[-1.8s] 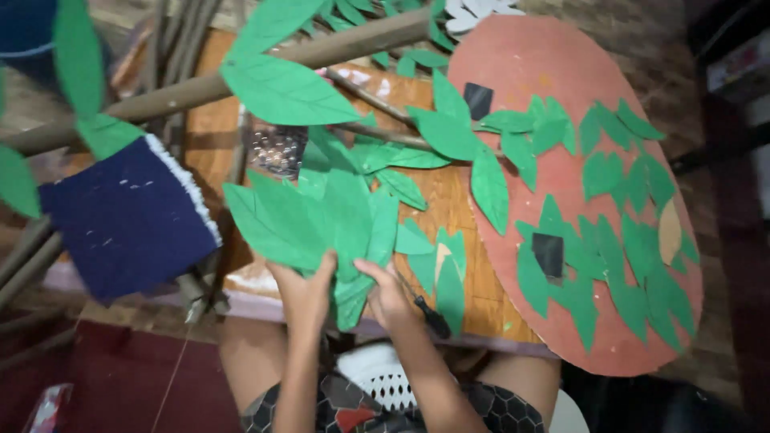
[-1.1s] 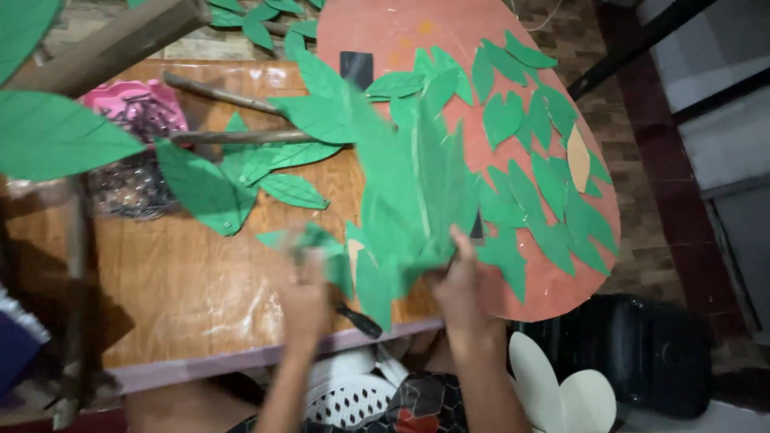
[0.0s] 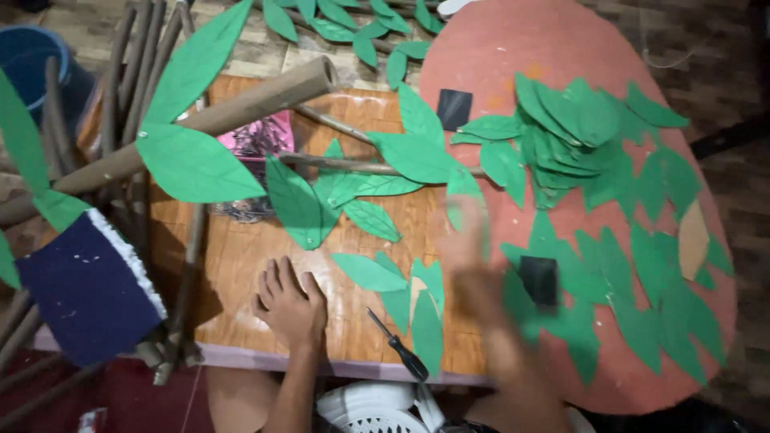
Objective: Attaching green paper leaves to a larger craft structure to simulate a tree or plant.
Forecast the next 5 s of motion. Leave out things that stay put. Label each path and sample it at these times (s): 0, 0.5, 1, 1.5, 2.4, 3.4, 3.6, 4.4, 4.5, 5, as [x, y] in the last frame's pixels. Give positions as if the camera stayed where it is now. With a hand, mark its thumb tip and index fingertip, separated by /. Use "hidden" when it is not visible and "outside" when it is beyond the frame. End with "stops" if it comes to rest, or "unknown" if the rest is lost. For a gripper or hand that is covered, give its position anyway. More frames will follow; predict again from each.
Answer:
small green leaf piece with white back: [371, 220] [368, 227] [414, 307] [480, 278] [579, 255] stops
large pair of green paper leaves: [298, 207] [298, 200] [307, 249] [434, 270] [534, 219] stops
small pair of green paper leaves: [338, 184] [338, 184] [338, 184] [338, 184] [347, 193] [518, 227] [564, 199] stops
left hand: [308, 274]/[283, 257] [307, 236]/[279, 242] [339, 274]/[309, 259] [384, 348]/[393, 327] [322, 292]/[310, 274] [325, 292]/[311, 277] [325, 292]/[311, 276] [321, 296]/[309, 283] [322, 297]/[310, 286] [380, 353]/[371, 331]
right hand: [436, 212]/[461, 187] [381, 246]/[387, 235] [404, 329]/[407, 318] [476, 302]/[481, 291] [355, 217]/[364, 202] [501, 259]/[524, 252] [510, 265]/[546, 256] [415, 355]/[445, 334] [396, 362]/[429, 332] [433, 321]/[470, 302]

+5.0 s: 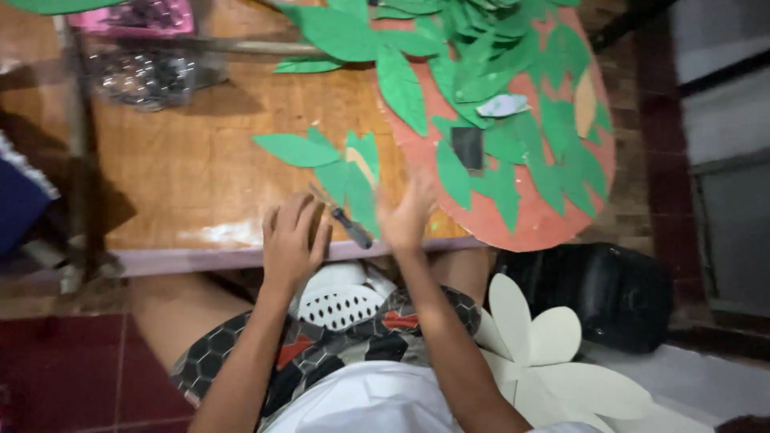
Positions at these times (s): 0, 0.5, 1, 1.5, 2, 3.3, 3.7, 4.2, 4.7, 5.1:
black-handled screwdriver: [344, 220] [342, 213] [319, 217] [114, 66] [129, 69] stops
black sandpaper piece: [467, 147] [467, 145] [524, 206] [485, 268] [440, 241] [357, 256] [348, 275] [366, 245] [346, 255] [350, 250]
plain green cardboard leaf: [296, 149] [296, 149] [296, 149] [296, 149] [318, 163] [347, 224] [347, 227] [353, 221] [357, 201] [360, 215]
left hand: [329, 224]/[317, 204] [335, 227]/[328, 233] [324, 234]/[310, 229] [151, 93]/[77, 52] [314, 181]/[306, 140] [340, 193]/[344, 201] [338, 196]/[347, 209] [349, 186]/[358, 197] [353, 173]/[362, 182] [355, 177]/[371, 187]
right hand: [378, 191]/[411, 169] [457, 152]/[488, 132] [524, 194]/[525, 183] [493, 271]/[495, 245] [452, 234]/[464, 222] [354, 262]/[354, 252] [349, 278]/[340, 266] [368, 249]/[351, 240] [363, 246]/[344, 247] [382, 263]/[380, 257]

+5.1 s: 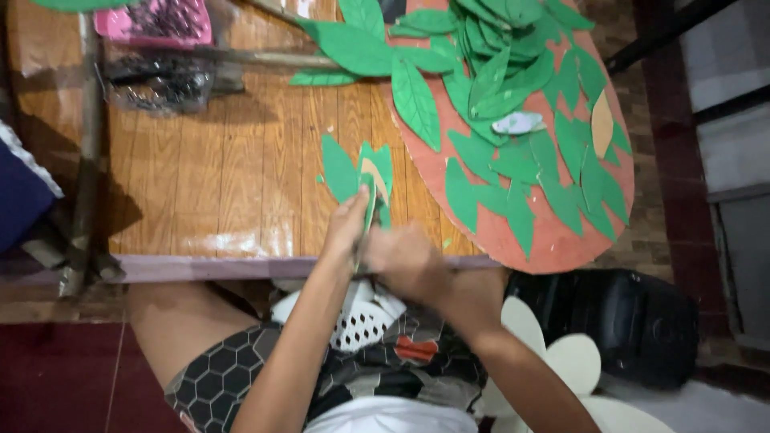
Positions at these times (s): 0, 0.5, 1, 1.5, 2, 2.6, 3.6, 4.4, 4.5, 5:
black sandpaper piece: [356, 260] [362, 252] [368, 245] [384, 190] [370, 239] hidden [344, 267] [388, 199] [378, 210] hidden
plain green cardboard leaf: [367, 224] [367, 216] [363, 207] [367, 196] [367, 190] [370, 202] [355, 208] [357, 193] [355, 192] [357, 204]
left hand: [363, 184]/[380, 195] [365, 182]/[378, 197] [359, 168]/[373, 187] [367, 154]/[384, 168] [365, 143]/[381, 157] [368, 166]/[385, 177] [348, 174]/[366, 185] [351, 157]/[361, 164] [348, 157]/[357, 162] [349, 166]/[357, 171]
right hand: [389, 275]/[387, 269] [376, 244]/[360, 240] [377, 254]/[355, 251] [381, 211]/[362, 207] [377, 251]/[353, 239] [379, 233]/[359, 233] [364, 245]/[361, 253] [375, 219]/[356, 207] [373, 227]/[350, 216] [378, 229]/[352, 227]

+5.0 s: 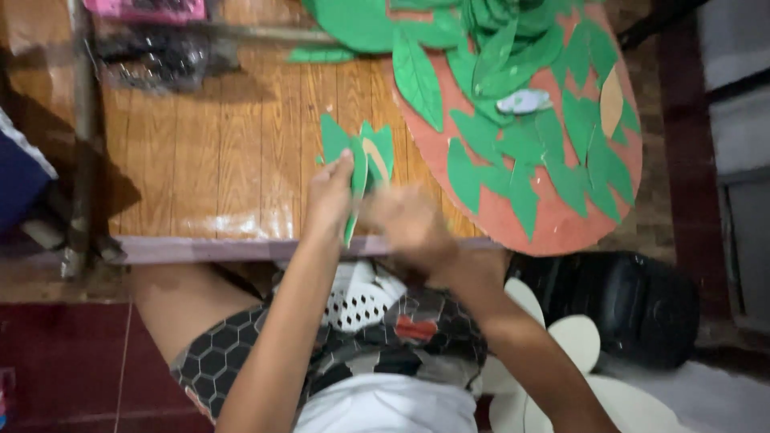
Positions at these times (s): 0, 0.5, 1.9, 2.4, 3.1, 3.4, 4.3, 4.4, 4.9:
black sandpaper piece: hidden hidden hidden [462, 148] [482, 164] [464, 212] [404, 210] [398, 210] [371, 209]
plain green cardboard leaf: [357, 192] [359, 187] [370, 202] [389, 212] [415, 229] [384, 190] [374, 212] [377, 213] [367, 236]
left hand: [348, 154]/[357, 159] [354, 159]/[362, 166] [371, 165]/[373, 171] [391, 153]/[409, 168] [418, 157]/[435, 179] [375, 138]/[385, 161] [371, 166]/[392, 179] [373, 170]/[394, 184] [366, 174]/[387, 188]
right hand: [376, 217]/[350, 215] [369, 237]/[352, 241] [393, 214]/[364, 208] [452, 156]/[442, 137] [472, 173]/[469, 158] [447, 219]/[453, 206] [411, 223]/[372, 215] [406, 223]/[370, 219] [400, 220]/[372, 209]

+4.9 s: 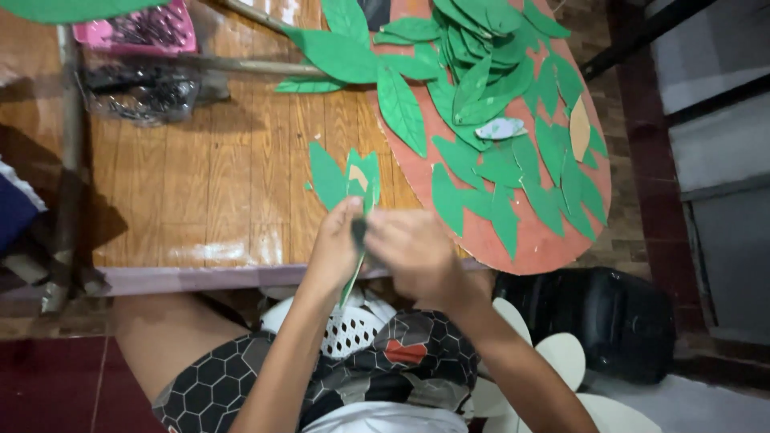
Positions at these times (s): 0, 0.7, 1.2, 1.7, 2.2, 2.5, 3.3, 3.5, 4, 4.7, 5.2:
black sandpaper piece: [360, 233] [392, 224] [384, 282] [407, 234] [400, 197] [386, 198] [390, 189] [376, 229] [368, 241] [385, 196] [339, 294]
plain green cardboard leaf: [355, 259] [364, 256] [388, 242] [378, 279] [372, 251] [362, 253] [369, 241] [357, 262] [345, 276] [360, 247] [359, 219]
left hand: [354, 199]/[374, 212] [363, 198]/[380, 214] [384, 220]/[395, 240] [388, 227]/[405, 237] [375, 216]/[389, 225] [366, 220]/[384, 219] [367, 206]/[384, 209] [363, 205]/[377, 219] [365, 225]/[381, 229] [357, 210]/[374, 221] [355, 202]/[359, 208]
right hand: [389, 244]/[361, 234] [375, 247]/[371, 221] [391, 284]/[367, 268] [405, 254]/[388, 237] [412, 249]/[381, 216] [396, 233]/[362, 215] [378, 225]/[362, 203] [372, 241]/[355, 229] [361, 240]/[339, 231] [372, 225]/[349, 208] [338, 293]/[349, 304]

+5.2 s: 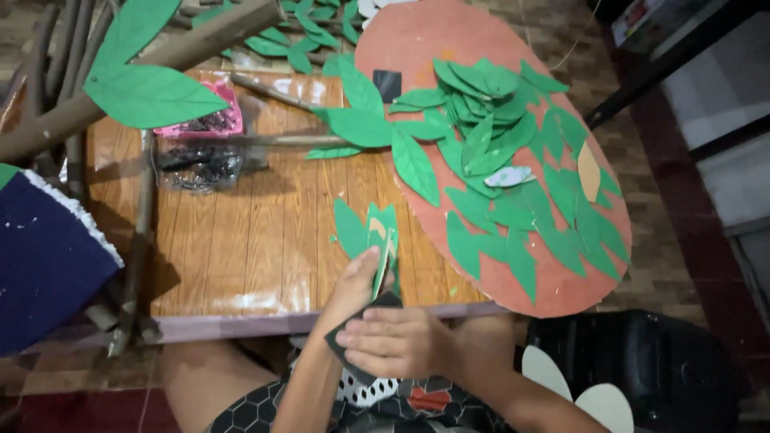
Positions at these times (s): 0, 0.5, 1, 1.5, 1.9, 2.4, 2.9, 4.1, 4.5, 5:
black sandpaper piece: [363, 337] [365, 386] [434, 334] [506, 280] [446, 251] [425, 252] [420, 248] [403, 304] [431, 254] [440, 225]
plain green cardboard leaf: [381, 267] [357, 270] [395, 315] [412, 285] [396, 293] [382, 286] [375, 290] [381, 285] [385, 310] [374, 300]
left hand: [376, 251]/[381, 257] [364, 229]/[376, 241] [365, 279]/[421, 276] [431, 307]/[430, 271] [420, 299]/[412, 272] [392, 295]/[397, 267] [386, 293]/[391, 273] [407, 304]/[401, 284] [401, 313]/[397, 291] [377, 327]/[379, 290]
right hand: [363, 335]/[373, 346] [382, 427]/[355, 419] [420, 355]/[400, 341] [497, 327]/[493, 292] [423, 273]/[423, 270] [413, 287]/[402, 279] [398, 292]/[397, 273] [395, 308]/[390, 308] [411, 302]/[405, 289] [458, 245]/[432, 241]

